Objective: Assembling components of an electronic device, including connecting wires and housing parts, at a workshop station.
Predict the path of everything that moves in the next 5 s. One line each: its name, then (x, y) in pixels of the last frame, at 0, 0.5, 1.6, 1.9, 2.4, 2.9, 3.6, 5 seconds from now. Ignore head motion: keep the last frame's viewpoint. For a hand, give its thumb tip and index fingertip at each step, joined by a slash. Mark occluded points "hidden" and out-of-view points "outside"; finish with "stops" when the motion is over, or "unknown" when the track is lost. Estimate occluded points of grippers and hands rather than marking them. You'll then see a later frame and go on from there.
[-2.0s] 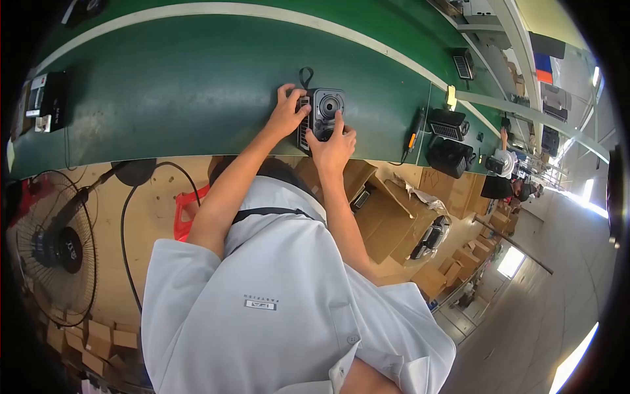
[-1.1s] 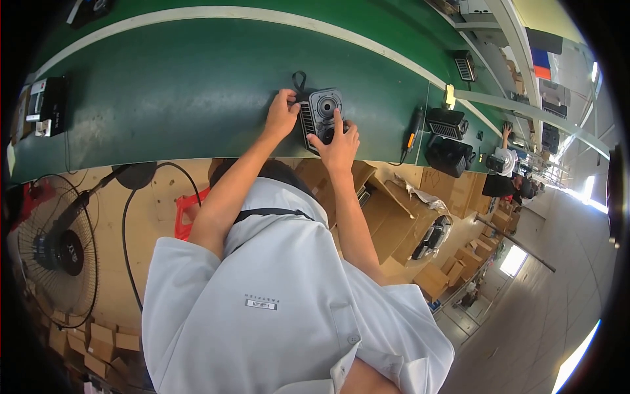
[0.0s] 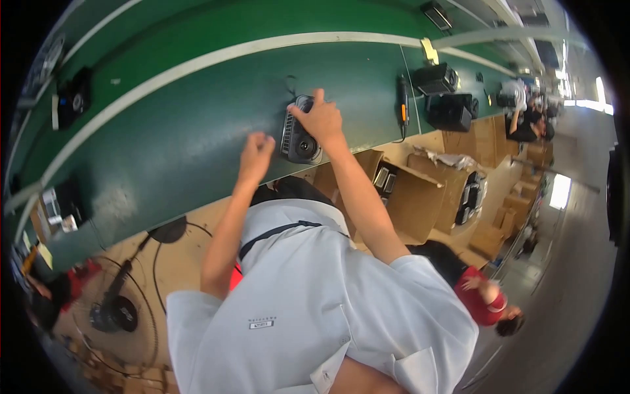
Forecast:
black portable speaker with wrist strap: (301, 130) (301, 142) (305, 145) (307, 145) (305, 143) (296, 144) (299, 140) (293, 150)
left hand: (269, 140)/(259, 133) (279, 135)/(263, 127) (315, 145)/(312, 132) (329, 163)/(326, 135) (324, 169)/(327, 137) (281, 117)/(268, 115) (273, 117)/(266, 122) (260, 141)/(259, 145)
right hand: (291, 108)/(316, 93) (342, 131)/(333, 132) (332, 152)/(334, 149) (330, 151)/(329, 148) (332, 148)/(331, 146) (312, 159)/(318, 152) (318, 144)/(327, 134) (314, 107)/(318, 112)

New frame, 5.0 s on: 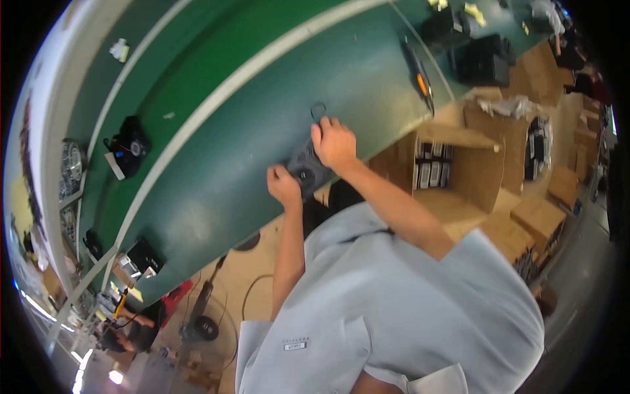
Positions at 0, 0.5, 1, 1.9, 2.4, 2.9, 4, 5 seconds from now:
black portable speaker with wrist strap: (309, 167) (322, 162) (322, 165) (325, 143) (319, 143) (294, 150) (244, 4) (244, 4)
black portable speaker with wrist strap: (127, 148) (127, 148) (127, 148) (127, 148) (127, 148) (127, 148) (137, 121) (237, 175)
left hand: (276, 168)/(279, 169) (303, 151)/(296, 146) (307, 144)/(301, 145) (300, 132)/(298, 138) (308, 144)/(301, 142) (278, 154)/(265, 146) (162, 122)/(155, 123) (255, 167)/(246, 170)
right hand: (311, 119)/(320, 120) (334, 136)/(337, 136) (335, 142)/(338, 138) (366, 138)/(354, 139) (328, 146)/(327, 141) (294, 140)/(287, 143) (265, 88)/(262, 69) (270, 131)/(248, 142)

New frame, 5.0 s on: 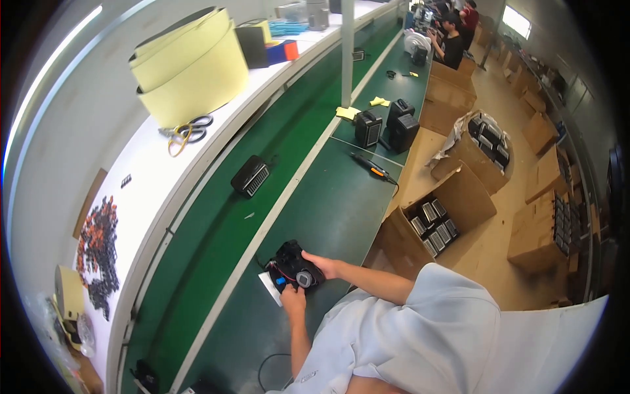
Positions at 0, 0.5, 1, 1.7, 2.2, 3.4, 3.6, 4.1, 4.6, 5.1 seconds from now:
black portable speaker with wrist strap: (291, 271) (314, 268) (319, 262) (309, 274) (307, 277) (299, 286) stops
left hand: (301, 287)/(295, 292) (313, 284)/(313, 291) (289, 282)/(277, 282) (303, 277)/(304, 266) (306, 275)/(303, 267) (313, 276)/(283, 272) unknown
right hand: (303, 251)/(290, 267) (313, 252)/(309, 256) (321, 236)/(318, 242) (317, 251)/(313, 254) (317, 253)/(315, 251) (302, 268)/(300, 241) (303, 268)/(299, 242) (306, 270)/(298, 245) (306, 271)/(297, 248) (305, 276)/(296, 251)

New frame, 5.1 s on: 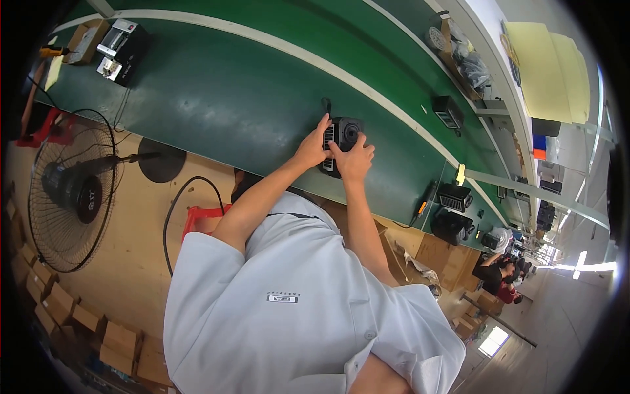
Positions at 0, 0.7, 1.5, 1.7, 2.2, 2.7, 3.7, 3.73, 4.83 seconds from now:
black portable speaker with wrist strap: (342, 146) (339, 148) (327, 144) (326, 145) (320, 157) (316, 165) stops
left hand: (334, 155)/(326, 113) (313, 133)/(320, 122) (278, 105)/(278, 102) (287, 136)/(284, 136) (340, 147)/(331, 133) (339, 156)/(335, 151) (340, 154)/(333, 148) stops
right hand: (332, 146)/(361, 134) (328, 160)/(354, 138) (317, 172)/(326, 137) (315, 172)/(327, 138) (314, 178)/(318, 165) (337, 173)/(340, 166) (342, 162)/(344, 157) stops

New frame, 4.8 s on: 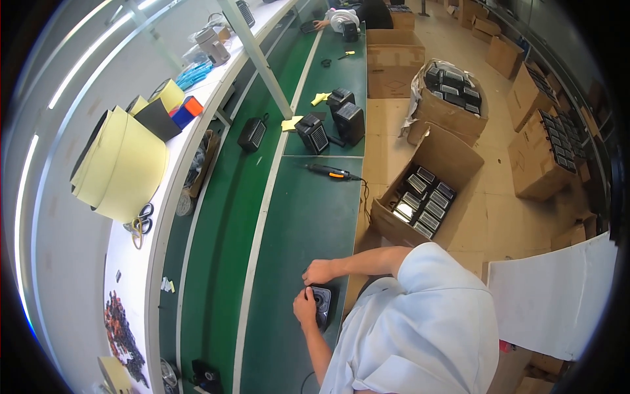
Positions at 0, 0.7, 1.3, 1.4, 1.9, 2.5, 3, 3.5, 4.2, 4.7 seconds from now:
black portable speaker with wrist strap: (318, 305) (313, 312) (303, 312) (303, 315) (314, 320) (311, 311) (309, 310) (318, 306) (300, 316) (269, 313)
left hand: (308, 289)/(306, 291) (295, 322)/(300, 325) (301, 333)/(304, 336) (313, 329)/(315, 329) (295, 316)/(299, 320) (301, 316)/(305, 321) (297, 310)/(304, 318) (296, 309)/(304, 314) (298, 319)/(310, 319) (264, 330)/(266, 327)
right hand: (312, 284)/(311, 283) (306, 301)/(311, 295) (279, 302)/(277, 296) (273, 299)/(272, 292) (303, 319)/(304, 313) (310, 304)/(314, 300) (303, 298)/(311, 295) (323, 274)/(331, 276) (313, 305)/(317, 295) (280, 303)/(284, 287)

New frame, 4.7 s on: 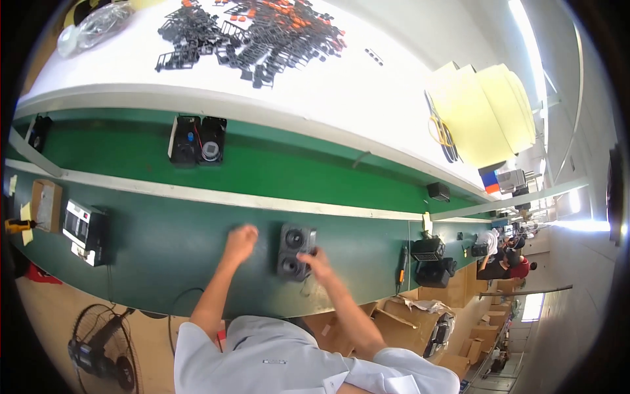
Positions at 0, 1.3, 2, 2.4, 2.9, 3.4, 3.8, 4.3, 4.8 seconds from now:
black portable speaker with wrist strap: (295, 252) (339, 187) stops
black portable speaker with wrist strap: (198, 140) (260, 206) (332, 302) (340, 308) (336, 309) (329, 306) (321, 303) stops
left hand: (251, 232)/(252, 232) (242, 220)/(234, 219) (299, 294)/(291, 296) (303, 291)/(299, 289) (291, 284)/(305, 281) (292, 283)/(302, 276) (291, 280)/(293, 266) (296, 282)/(296, 267) (304, 284)/(294, 266)
right hand: (298, 254)/(306, 247) (307, 312)/(307, 309) (334, 288)/(317, 281) (344, 292)/(332, 287) (335, 289)/(325, 283) (322, 284)/(330, 278) (300, 285)/(327, 274) (321, 284)/(331, 274) (322, 286)/(332, 276)

